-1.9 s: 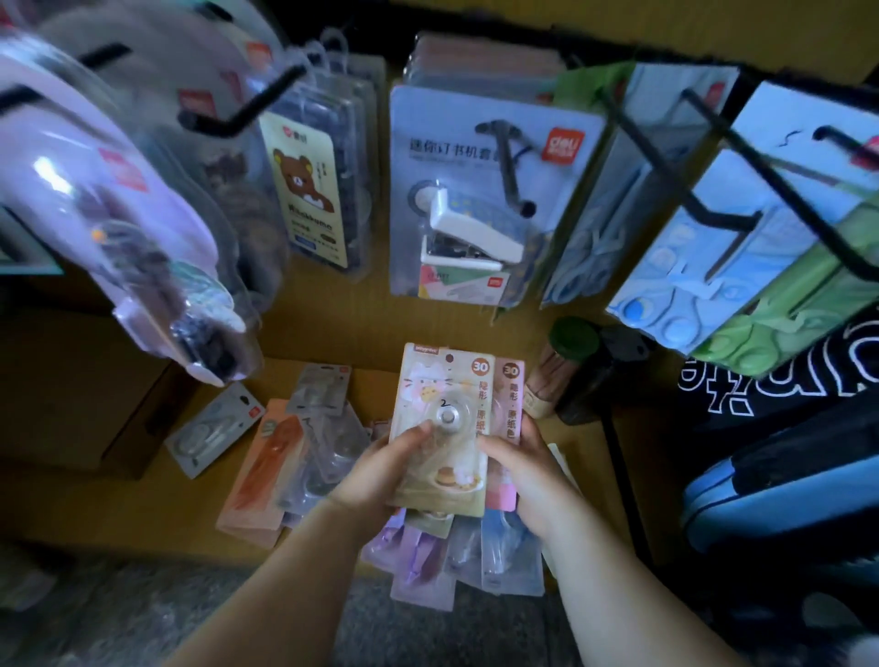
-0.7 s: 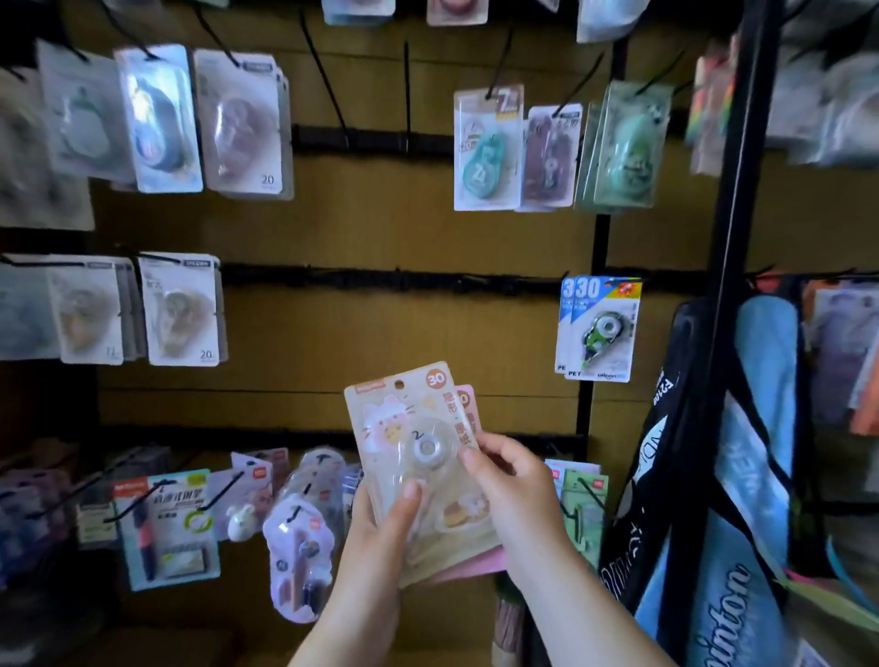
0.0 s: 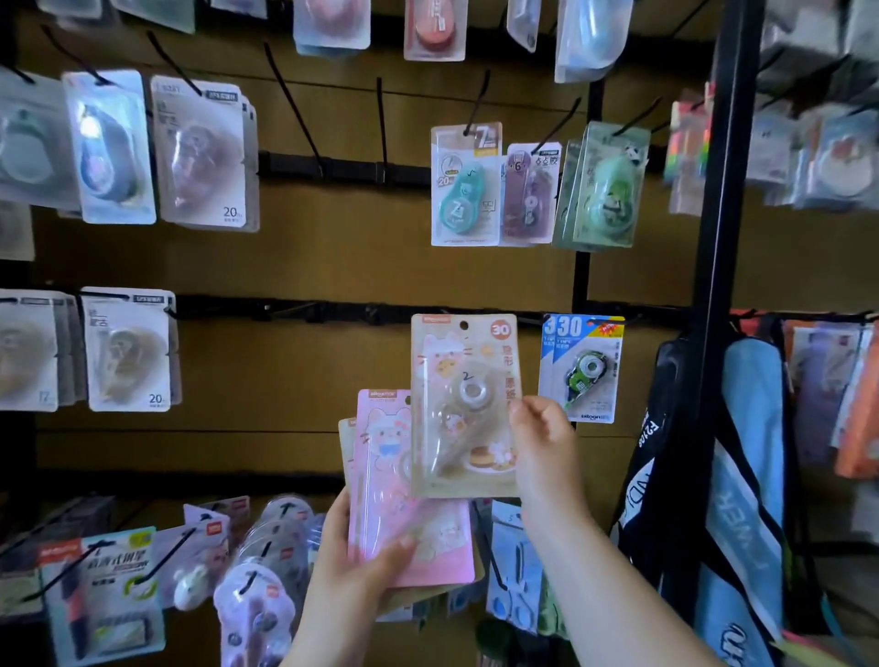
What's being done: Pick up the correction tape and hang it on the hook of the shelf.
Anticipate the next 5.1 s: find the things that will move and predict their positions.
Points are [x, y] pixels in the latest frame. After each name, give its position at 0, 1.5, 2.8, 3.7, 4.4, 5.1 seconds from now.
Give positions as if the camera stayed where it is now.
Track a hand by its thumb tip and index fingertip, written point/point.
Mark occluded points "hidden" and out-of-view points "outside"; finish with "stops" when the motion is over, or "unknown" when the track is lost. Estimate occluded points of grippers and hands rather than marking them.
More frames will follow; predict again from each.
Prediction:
beige cat-print correction tape pack: [466, 406] [541, 386] [479, 363] stops
pink cat-print correction tape pack: [402, 495] [426, 495] [398, 482] [522, 422] [552, 379] [511, 371]
beige cat-print correction tape pack: [349, 454] [372, 472] [350, 460] [422, 491] [427, 493] [415, 486]
left hand: [428, 543]/[382, 472] [451, 557]/[400, 477] [407, 526]/[374, 473] [459, 543]/[408, 475] [451, 536]/[405, 462] [435, 544]/[400, 470]
right hand: [510, 397]/[505, 399] [581, 381]/[575, 381] [540, 383]/[543, 373] [560, 410]/[555, 412] [584, 360]/[577, 364] [548, 359]/[538, 364]

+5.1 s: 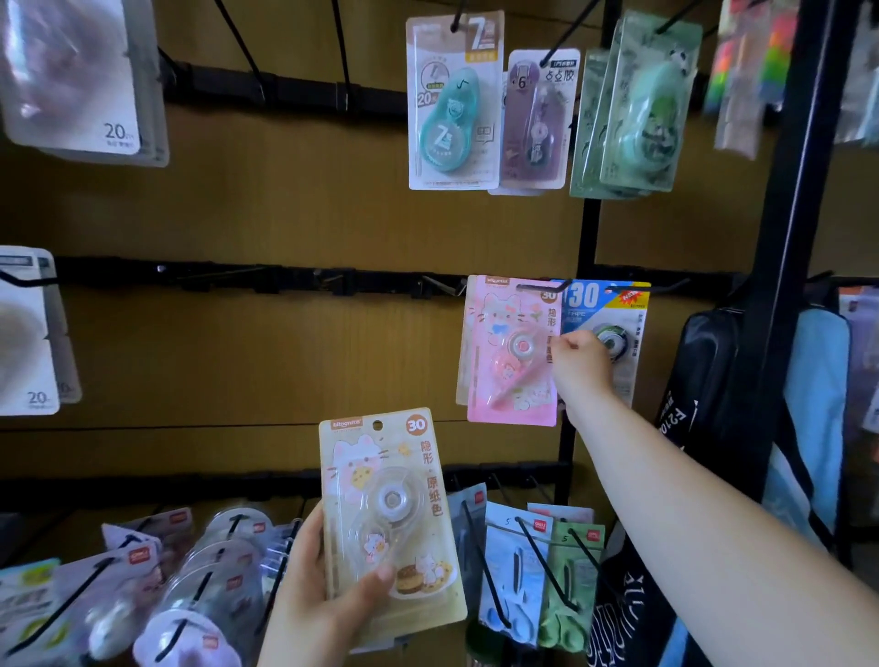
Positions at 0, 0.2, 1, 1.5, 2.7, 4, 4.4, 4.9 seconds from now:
pink cat-print correction tape pack: [512, 351] [504, 346] [475, 339] stops
beige cat-print correction tape pack: [391, 520] [385, 517] [595, 396] [597, 366] [525, 348] hidden hidden hidden
left hand: [420, 618]/[372, 492] [408, 577]/[364, 494] [569, 425]/[494, 341] [580, 401]/[537, 332] [509, 397]/[465, 351] outside outside outside
right hand: [559, 336]/[546, 342] [545, 338]/[535, 347] [604, 342]/[603, 335] [607, 325]/[596, 320] [553, 338]/[548, 331] outside outside outside

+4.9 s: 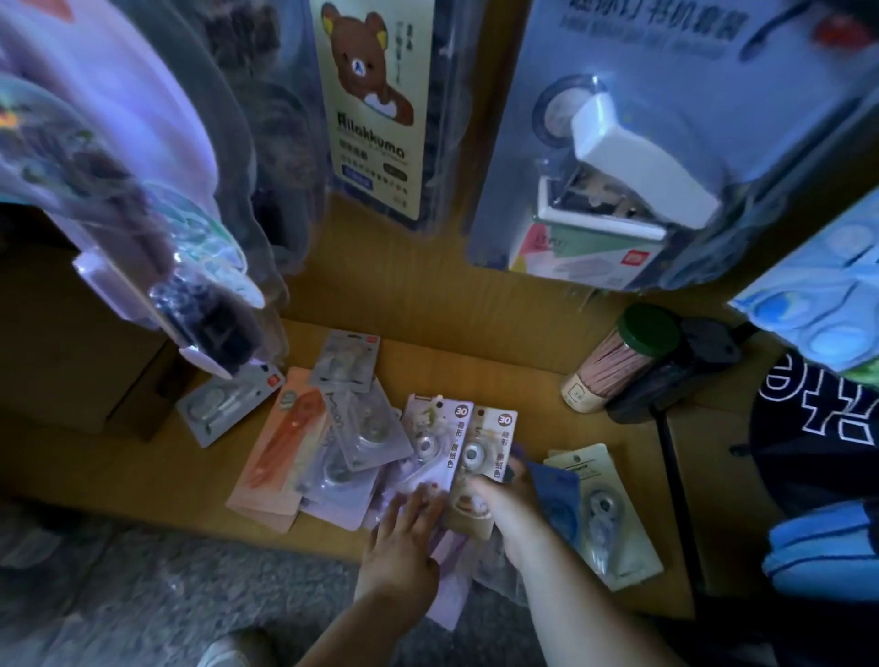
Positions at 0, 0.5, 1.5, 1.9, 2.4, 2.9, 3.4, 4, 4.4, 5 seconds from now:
purple cartoon correction tape pack: [424, 454] [462, 463] hidden hidden hidden hidden hidden hidden hidden hidden
beige cat-print correction tape pack: [481, 468] [509, 457] hidden hidden hidden hidden hidden hidden hidden hidden
left hand: [427, 542]/[434, 465] [433, 556]/[462, 491] unknown

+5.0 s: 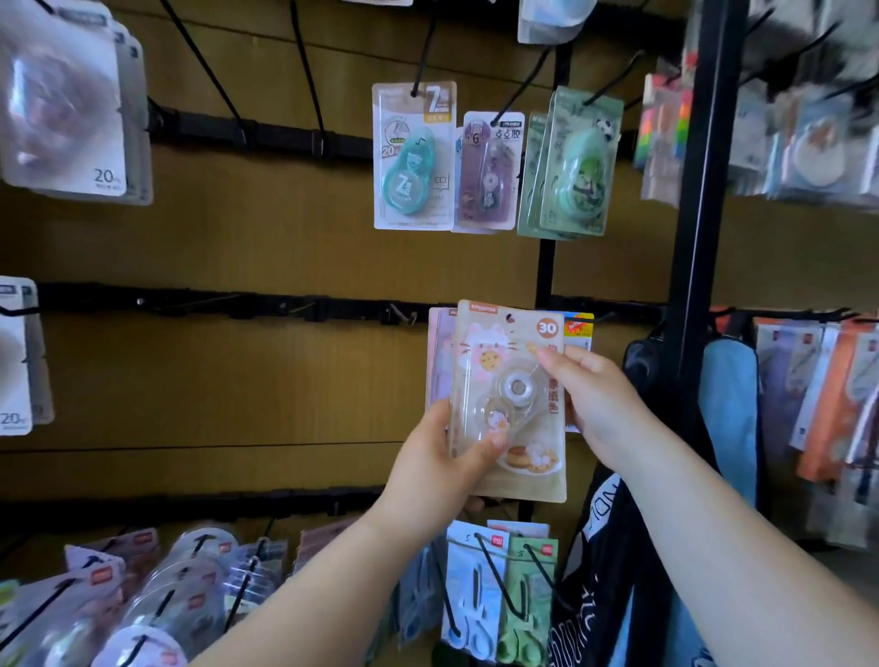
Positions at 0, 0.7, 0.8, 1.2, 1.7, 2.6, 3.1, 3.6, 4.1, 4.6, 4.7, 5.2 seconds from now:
beige cat-print correction tape pack: [508, 402] [502, 397] [507, 396] [498, 399] [475, 382] [503, 375] stops
left hand: [503, 425]/[493, 403] [502, 425]/[477, 388] [504, 425]/[482, 387] [494, 421]/[469, 391] [462, 413]/[430, 393] outside outside outside outside outside outside outside
right hand: [527, 346]/[510, 353] [526, 343]/[516, 350] [530, 343]/[518, 350] [520, 348]/[509, 365] [503, 347]/[496, 365] outside outside outside outside outside outside outside

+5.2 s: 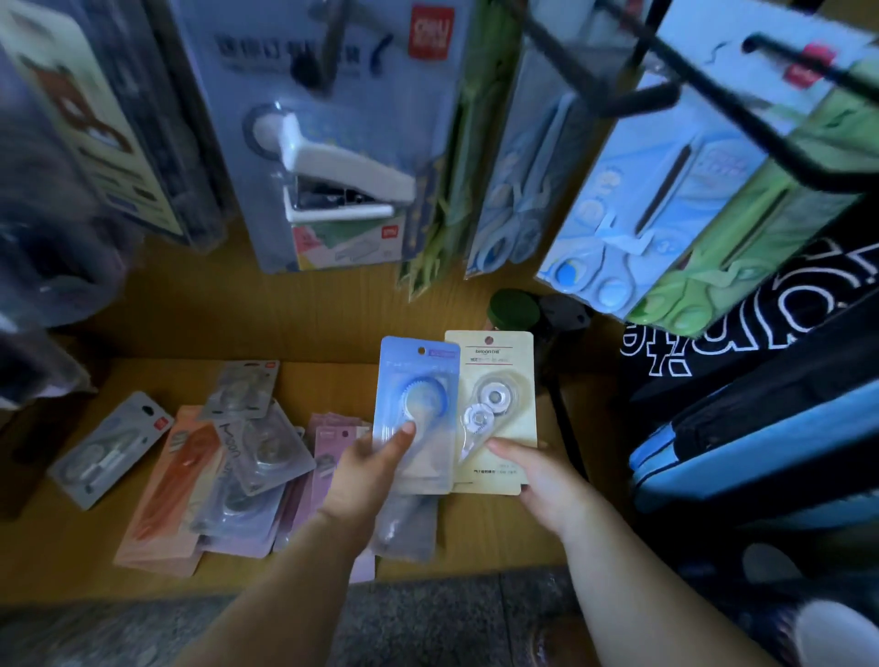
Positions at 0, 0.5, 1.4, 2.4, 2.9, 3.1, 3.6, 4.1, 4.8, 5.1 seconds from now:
plain cream correction tape pack: [490, 407] [486, 496] hidden hidden hidden hidden hidden hidden hidden hidden
plain cream correction tape pack: [483, 488] [360, 523] hidden hidden hidden hidden hidden hidden hidden hidden
blue correction tape pack: [416, 414] [300, 463] hidden hidden hidden hidden hidden hidden hidden hidden
left hand: [413, 418]/[414, 441] [332, 511]/[348, 525] unknown
right hand: [483, 445]/[477, 438] [475, 549]/[467, 517] unknown

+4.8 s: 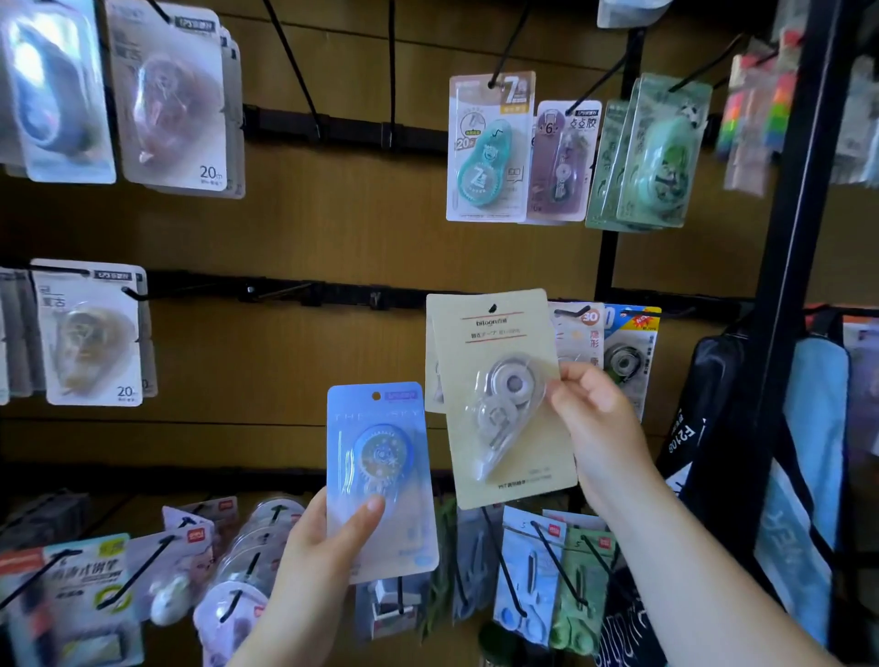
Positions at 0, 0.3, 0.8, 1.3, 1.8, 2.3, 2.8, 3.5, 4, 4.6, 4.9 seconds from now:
plain cream correction tape pack: [505, 399] [503, 397] [470, 368] [470, 347] [470, 347] [470, 347] [470, 347] [470, 347] [470, 347] hidden hidden
blue correction tape pack: [380, 480] [380, 480] [358, 484] [349, 485] [359, 458] [351, 383] [361, 378] [370, 347] [375, 352] hidden hidden
left hand: [384, 498]/[385, 473] [389, 497]/[384, 472] [379, 497]/[362, 483] [355, 518]/[360, 482] [371, 487]/[370, 451] [358, 394]/[340, 382] [362, 385]/[338, 369] [371, 357]/[342, 342] [349, 438]/[332, 413] outside outside
right hand: [539, 378]/[533, 376] [535, 377]/[525, 377] [503, 361]/[499, 354] [490, 404]/[498, 388] [391, 415]/[389, 419] [403, 344]/[401, 351] [410, 350]/[408, 351] [414, 343]/[404, 334] [423, 425]/[415, 423] outside outside

